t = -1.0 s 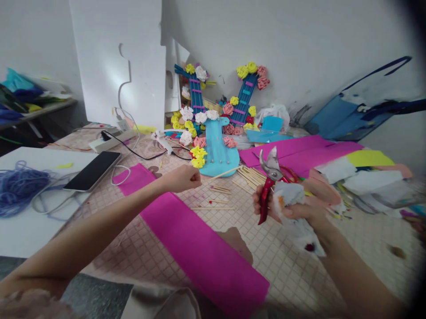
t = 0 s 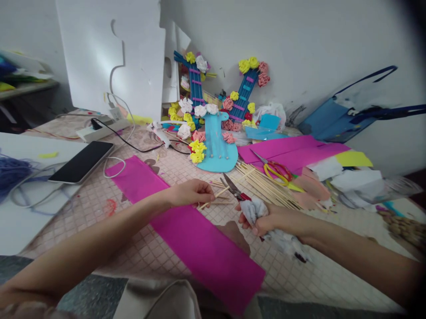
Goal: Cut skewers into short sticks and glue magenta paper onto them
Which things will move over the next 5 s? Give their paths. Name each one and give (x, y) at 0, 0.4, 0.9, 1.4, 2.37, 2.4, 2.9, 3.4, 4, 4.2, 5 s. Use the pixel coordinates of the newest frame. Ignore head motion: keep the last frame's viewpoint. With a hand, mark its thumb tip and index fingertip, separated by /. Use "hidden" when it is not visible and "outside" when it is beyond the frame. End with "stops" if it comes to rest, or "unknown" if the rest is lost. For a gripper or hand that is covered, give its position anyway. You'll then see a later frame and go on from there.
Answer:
red pruning shears with white-wrapped handle: (252, 208) (249, 209) (247, 210) (263, 185) (273, 183) stops
wooden skewer: (218, 193) (217, 195) (219, 194) (208, 167) hidden hidden hidden hidden hidden hidden hidden
short wooden stick: hidden hidden hidden hidden hidden hidden hidden (220, 147) (221, 128) (221, 130) (220, 145)
left hand: (219, 201)/(211, 203) (217, 202)/(211, 203) (218, 203)/(211, 202) (201, 180)/(198, 182) (210, 175)/(210, 177) (209, 175)/(209, 177) (213, 189)/(212, 189) (210, 147)/(212, 150) (214, 127)/(214, 128) (217, 129)/(214, 126) (216, 140)/(215, 143)
right hand: (256, 234)/(252, 230) (251, 233)/(248, 229) (250, 231)/(249, 225) (259, 200)/(252, 190) (270, 192)/(265, 187) (271, 192)/(266, 187) (271, 193)/(267, 187) (274, 192)/(269, 187) (273, 192)/(262, 183) (272, 193)/(260, 184) (275, 191)/(269, 186)

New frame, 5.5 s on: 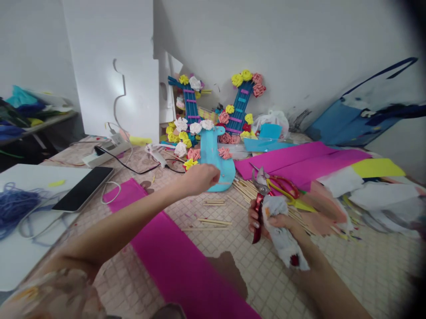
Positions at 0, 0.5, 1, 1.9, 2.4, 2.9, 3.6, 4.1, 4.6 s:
red pruning shears with white-wrapped handle: (268, 206) (267, 208) (265, 211) (262, 213) (263, 213) (264, 214) (261, 218) stops
left hand: (212, 180)/(214, 183) (206, 203)/(207, 205) (199, 202)/(200, 204) (193, 208)/(195, 210) (193, 206)/(196, 208) (200, 204)/(201, 205) (205, 203)/(207, 203) (201, 203)/(204, 205) (198, 199)/(200, 201)
right hand: (271, 221)/(262, 209) (268, 223)/(262, 212) (267, 226)/(257, 211) (266, 228)/(257, 213) (267, 230)/(258, 213) (265, 229)/(260, 218) (272, 260)/(271, 237) (272, 272)/(270, 240) (272, 266)/(269, 240)

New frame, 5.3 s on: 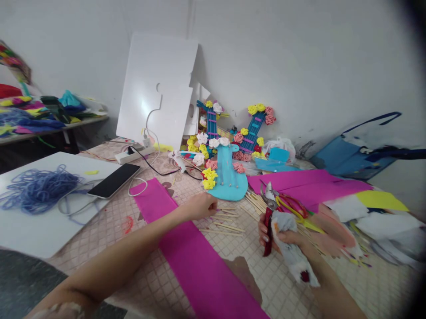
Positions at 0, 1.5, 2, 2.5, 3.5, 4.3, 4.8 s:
left hand: (212, 212)/(213, 213) (214, 212)/(215, 211) (211, 207)/(213, 209) (216, 207)/(218, 208) (222, 210)/(222, 208) (220, 223)/(222, 209) (224, 224)/(225, 211)
right hand: (288, 252)/(283, 241) (296, 268)/(297, 249) (280, 238)/(282, 235) (280, 236)/(276, 235) (278, 237)/(273, 224) (278, 236)/(268, 223) (279, 237)/(269, 223)

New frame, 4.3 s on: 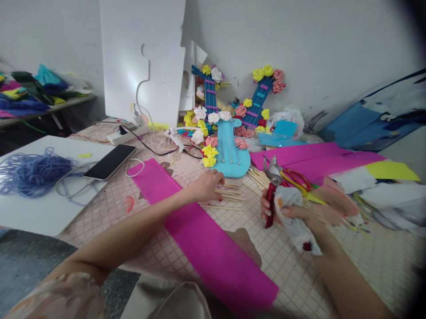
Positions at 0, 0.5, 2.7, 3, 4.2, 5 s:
red pruning shears with white-wrapped handle: (280, 196) (281, 196) hidden (281, 197) (295, 194) (329, 189)
left hand: (221, 199)/(223, 186) (225, 200)/(226, 188) (219, 184)/(225, 184) (224, 191)/(225, 189) (226, 195)/(233, 192) (226, 194)/(232, 182)

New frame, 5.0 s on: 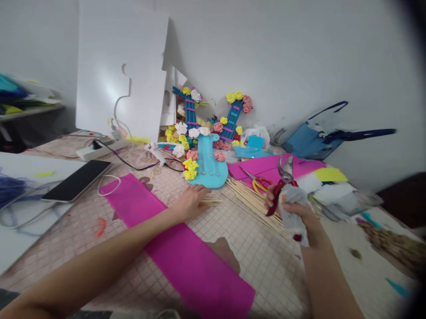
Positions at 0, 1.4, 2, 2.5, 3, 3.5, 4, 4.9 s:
red pruning shears with white-wrapped handle: (288, 193) hidden (297, 181) (264, 155) (258, 159) stops
bunch of short wooden sticks: (209, 202) (214, 200) (215, 199) (214, 194) (214, 190) (206, 194) (195, 200) (195, 200)
left hand: (207, 205)/(212, 194) (207, 205)/(212, 199) (207, 204)/(212, 200) (207, 205)/(212, 201) (207, 206)/(212, 200) (219, 195)/(221, 192) (243, 207)/(239, 204) (249, 210)/(247, 212)

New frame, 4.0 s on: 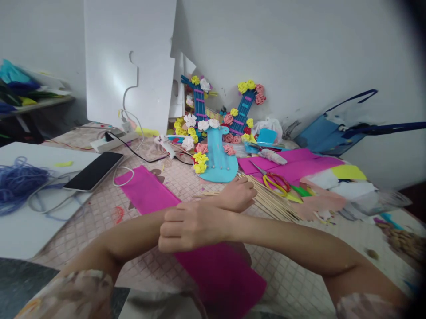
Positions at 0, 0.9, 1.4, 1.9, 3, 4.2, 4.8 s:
long magenta paper strip: (185, 237) (185, 237) (185, 237) (185, 237) (185, 237) (196, 227) (191, 229)
left hand: (254, 202)/(251, 199) (260, 205)/(258, 207) (258, 220)/(253, 219) (202, 197)/(204, 197) (196, 195)/(199, 192) (183, 184)/(187, 184) (182, 222)/(190, 204)
right hand: (162, 240)/(158, 246) (159, 247)/(147, 255) (158, 260)/(154, 272) (233, 191)/(230, 189) (230, 198)/(229, 199) (224, 202)/(223, 204) (225, 186)/(223, 189)

